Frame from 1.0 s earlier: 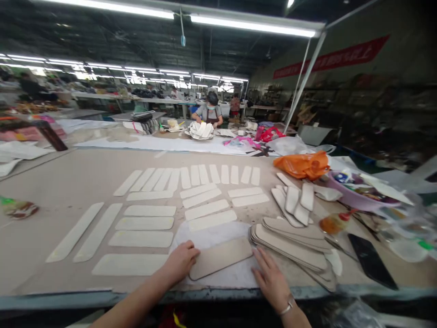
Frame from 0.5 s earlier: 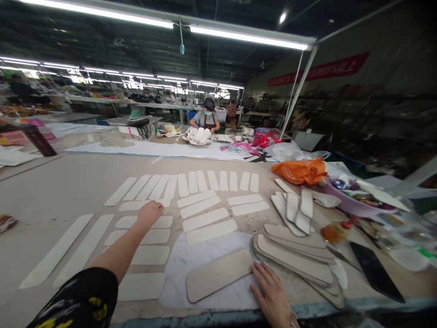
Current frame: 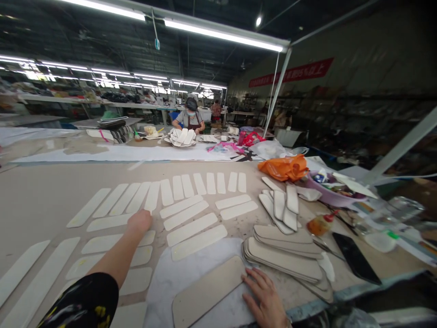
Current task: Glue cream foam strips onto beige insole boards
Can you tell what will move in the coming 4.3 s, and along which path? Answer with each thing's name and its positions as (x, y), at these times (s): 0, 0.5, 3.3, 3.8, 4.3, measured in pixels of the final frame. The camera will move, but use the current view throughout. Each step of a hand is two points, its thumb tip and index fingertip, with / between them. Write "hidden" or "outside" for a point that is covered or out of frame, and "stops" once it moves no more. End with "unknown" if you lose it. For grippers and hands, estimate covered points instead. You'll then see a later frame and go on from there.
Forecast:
cream foam strip: (115, 220) (121, 222) (209, 309) (211, 318) (210, 298)
cream foam strip: (152, 196) (152, 201) (285, 263) stops
left hand: (154, 218)/(149, 217) (125, 217)/(124, 218) (174, 309)/(166, 294) (163, 325)/(157, 317) (176, 319)/(170, 326)
right hand: (246, 295)/(242, 278) (250, 291)/(246, 279) (291, 313)/(283, 301) (248, 290)/(246, 295) (241, 274)/(242, 274)

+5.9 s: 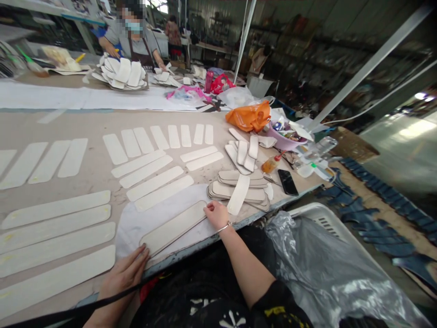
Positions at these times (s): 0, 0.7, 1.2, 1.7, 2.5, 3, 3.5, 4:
beige insole board: (175, 231) (175, 231) (175, 231) (175, 231) (175, 231) (177, 243) hidden hidden
cream foam strip: (175, 228) (175, 228) (173, 227) (174, 229) (174, 229) (177, 241) (248, 142) (248, 142)
right hand: (207, 209)/(207, 209) (207, 209)/(207, 209) (205, 208)/(207, 200) (163, 254)/(164, 226) (189, 219)/(193, 204) (195, 220)/(198, 219) (249, 178)/(254, 170) (241, 212)/(242, 212)

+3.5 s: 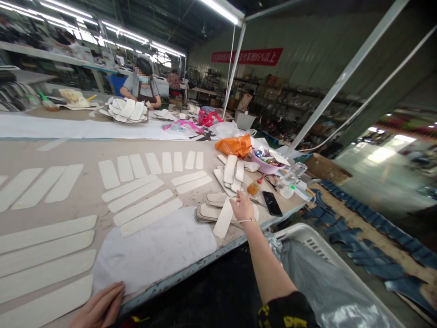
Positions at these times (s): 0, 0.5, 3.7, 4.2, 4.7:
cream foam strip: (225, 217) (225, 217) hidden (112, 242) (112, 242)
beige insole board: (217, 198) (217, 198) (227, 202) (228, 207) (209, 207)
right hand: (232, 199)/(236, 192) (226, 234)/(228, 234) (221, 205)/(221, 207) (218, 212)/(217, 210) (213, 211)/(208, 210)

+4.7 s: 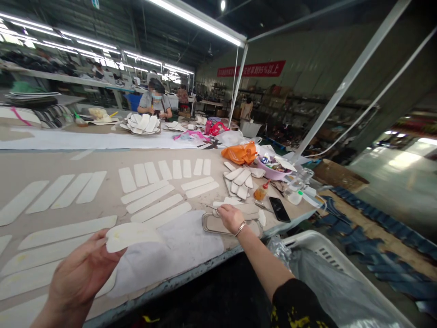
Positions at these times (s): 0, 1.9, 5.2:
cream foam strip: (135, 236) (170, 249) (182, 253)
beige insole board: (217, 209) (179, 259) (179, 259)
right hand: (220, 214)/(216, 213) (212, 253)/(211, 254) (212, 246)/(213, 247)

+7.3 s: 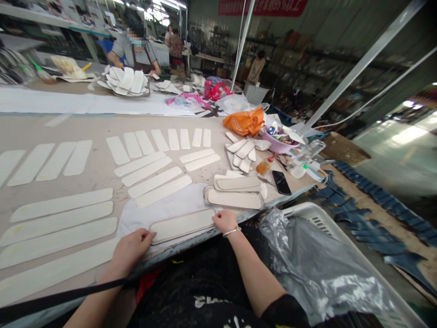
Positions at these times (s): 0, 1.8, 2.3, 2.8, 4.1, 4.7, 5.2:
cream foam strip: (182, 224) (184, 224) (182, 225) (238, 160) hidden hidden hidden
beige insole board: (182, 229) (182, 229) (182, 227) (237, 162) hidden hidden hidden
beige insole board: (238, 183) (238, 183) (238, 183) (238, 183) (200, 211) (181, 227) (184, 229)
cream foam strip: (164, 191) (164, 191) (164, 191) (164, 191) (165, 189) (172, 208) (180, 229)
right hand: (216, 218)/(215, 222) (206, 229)/(211, 209) (208, 217)/(211, 210) (251, 174)/(250, 174) (205, 219)/(204, 221) (207, 216)/(212, 201) (218, 225)/(217, 230)

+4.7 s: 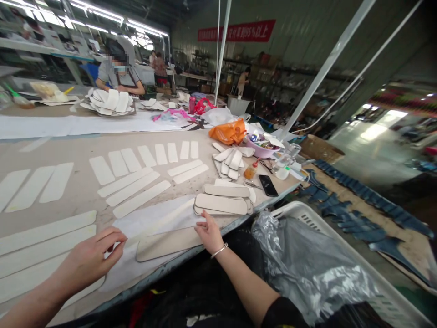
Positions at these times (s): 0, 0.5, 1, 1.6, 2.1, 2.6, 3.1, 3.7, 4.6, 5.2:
cream foam strip: (160, 223) (171, 245) (174, 242) stops
left hand: (122, 245)/(123, 241) (136, 245)/(134, 251) (142, 239)/(139, 245) (144, 243)/(141, 247) (146, 241)/(141, 246) (140, 260)/(145, 252) (138, 264)/(147, 256) stops
right hand: (197, 227)/(201, 211) (209, 235)/(209, 241) (207, 232)/(209, 237) (208, 232)/(209, 238) (209, 232)/(209, 237) (207, 232)/(209, 238) (207, 232)/(209, 238) (207, 233)/(209, 238) (199, 235)/(200, 225) (172, 264)/(176, 235)

